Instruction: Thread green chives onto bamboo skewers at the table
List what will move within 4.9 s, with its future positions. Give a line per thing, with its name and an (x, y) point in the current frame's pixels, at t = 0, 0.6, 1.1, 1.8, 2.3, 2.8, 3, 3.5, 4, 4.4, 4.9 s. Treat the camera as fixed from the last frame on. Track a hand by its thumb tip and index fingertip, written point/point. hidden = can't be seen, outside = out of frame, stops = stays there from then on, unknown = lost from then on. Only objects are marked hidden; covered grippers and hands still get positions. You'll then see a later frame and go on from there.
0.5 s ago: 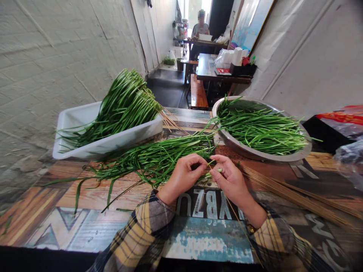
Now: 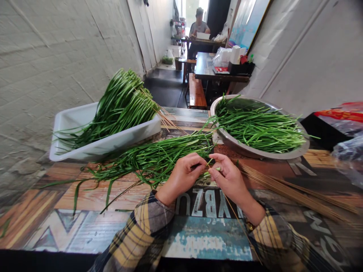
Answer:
bamboo skewer: (228, 202) (226, 199) (225, 201) (228, 204) (222, 207) (221, 206) (220, 206) (218, 206) (220, 205) (223, 202) (228, 199)
small bunch of green chives: (163, 181) (163, 181) (159, 178) (163, 178) (154, 180) (154, 180) (154, 179) (152, 180) (152, 179) (154, 179) (163, 177)
left hand: (206, 165)/(208, 171) (210, 169)/(213, 168) (202, 160)/(200, 170) (206, 165)/(205, 175) (188, 152)/(194, 149) (191, 155)/(192, 157) (191, 158)/(192, 157) (189, 155)/(191, 155) (193, 155)/(195, 154) (194, 154)/(196, 156) (199, 157)/(204, 158)
right hand: (210, 169)/(209, 158) (218, 161)/(212, 154) (207, 170)/(205, 174) (207, 171)/(204, 182) (206, 177)/(202, 186) (206, 177)/(202, 186) (206, 178)/(201, 187) (206, 177)/(201, 185) (207, 177)/(202, 184) (208, 173)/(201, 179) (211, 169)/(204, 175)

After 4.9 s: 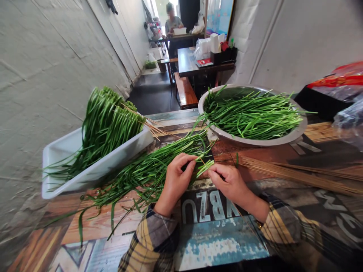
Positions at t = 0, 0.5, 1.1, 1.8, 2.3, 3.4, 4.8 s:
left hand: (195, 161)/(199, 161) (194, 163)/(198, 165) stops
right hand: (209, 172)/(204, 179) (208, 174)/(203, 180) (207, 175)/(203, 183) (208, 176)/(208, 188) (208, 176)/(208, 188) (208, 176)/(209, 188) (207, 175)/(212, 187)

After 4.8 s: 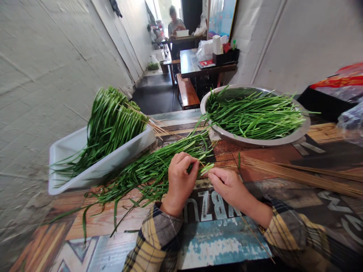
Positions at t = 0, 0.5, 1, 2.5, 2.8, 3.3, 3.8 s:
bamboo skewer: (231, 200) (231, 199) (232, 201) (221, 203) stops
left hand: (197, 161)/(198, 165) (199, 162)/(200, 166) (202, 164)/(204, 169) (194, 160)/(198, 157) (195, 163)/(197, 166) (193, 160)/(196, 157) (195, 160)/(197, 162)
right hand: (209, 174)/(214, 186) (209, 172)/(214, 185) (209, 169)/(204, 176) (208, 167)/(209, 171) (208, 168)/(208, 172) (207, 166)/(207, 170) (206, 169)/(203, 167)

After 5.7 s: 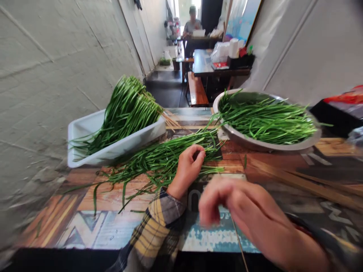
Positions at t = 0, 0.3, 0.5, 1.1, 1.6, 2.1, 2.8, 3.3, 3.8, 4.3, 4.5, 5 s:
bamboo skewer: (233, 221) (233, 221) (233, 221) (233, 221) (233, 221) (227, 200) (233, 200) (233, 199) (238, 199) stops
single green chive: (171, 161) (173, 159) (178, 156) (174, 159) (174, 158) (174, 158) (177, 161) (175, 163) stops
left hand: (204, 153)/(206, 156) (203, 152)/(205, 154) (205, 151)/(206, 153) (205, 152)/(206, 153) (205, 152)/(206, 153) (207, 153)/(207, 155) (211, 155)/(211, 159) (211, 156)/(211, 159) (211, 156)/(210, 160) stops

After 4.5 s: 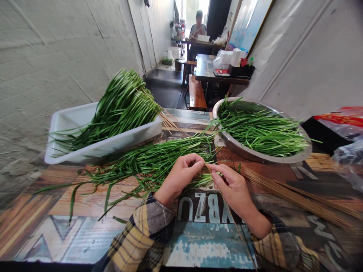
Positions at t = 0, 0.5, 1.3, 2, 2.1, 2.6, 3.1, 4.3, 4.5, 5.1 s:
single green chive: (167, 168) (167, 169) (167, 168) (166, 169) (166, 170) (166, 171) (166, 172) (163, 180) stops
left hand: (206, 162)/(204, 168) (206, 163)/(204, 169) (206, 164)/(205, 170) (207, 166)/(206, 172) (207, 166)/(206, 172) (208, 169)/(207, 174) (207, 166)/(210, 170) (207, 170)/(209, 176) (197, 158)/(200, 159) (195, 159)/(196, 158)
right hand: (213, 174)/(205, 167) (213, 174)/(205, 167) (213, 174)/(206, 168) (212, 174)/(208, 168) (213, 174)/(210, 163) (212, 173)/(212, 161) (214, 172)/(213, 162) (210, 170)/(210, 171) stops

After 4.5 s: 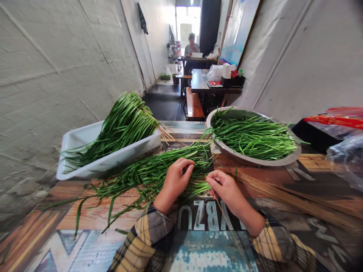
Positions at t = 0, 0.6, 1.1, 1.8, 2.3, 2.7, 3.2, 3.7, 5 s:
left hand: (194, 167)/(198, 167) (193, 168)/(195, 167) (195, 165)/(196, 167) (201, 173)/(203, 174) (201, 172)/(202, 175) (202, 173)/(203, 175) (201, 173)/(203, 176) (202, 174)/(204, 177) (204, 176)/(205, 181)
right hand: (206, 178)/(208, 181) (206, 179)/(207, 180) (207, 177)/(205, 177) (208, 180)/(204, 176) (208, 179)/(203, 175) (209, 179)/(203, 175) (208, 180)/(203, 176) (208, 180)/(203, 177) (208, 180)/(207, 173)

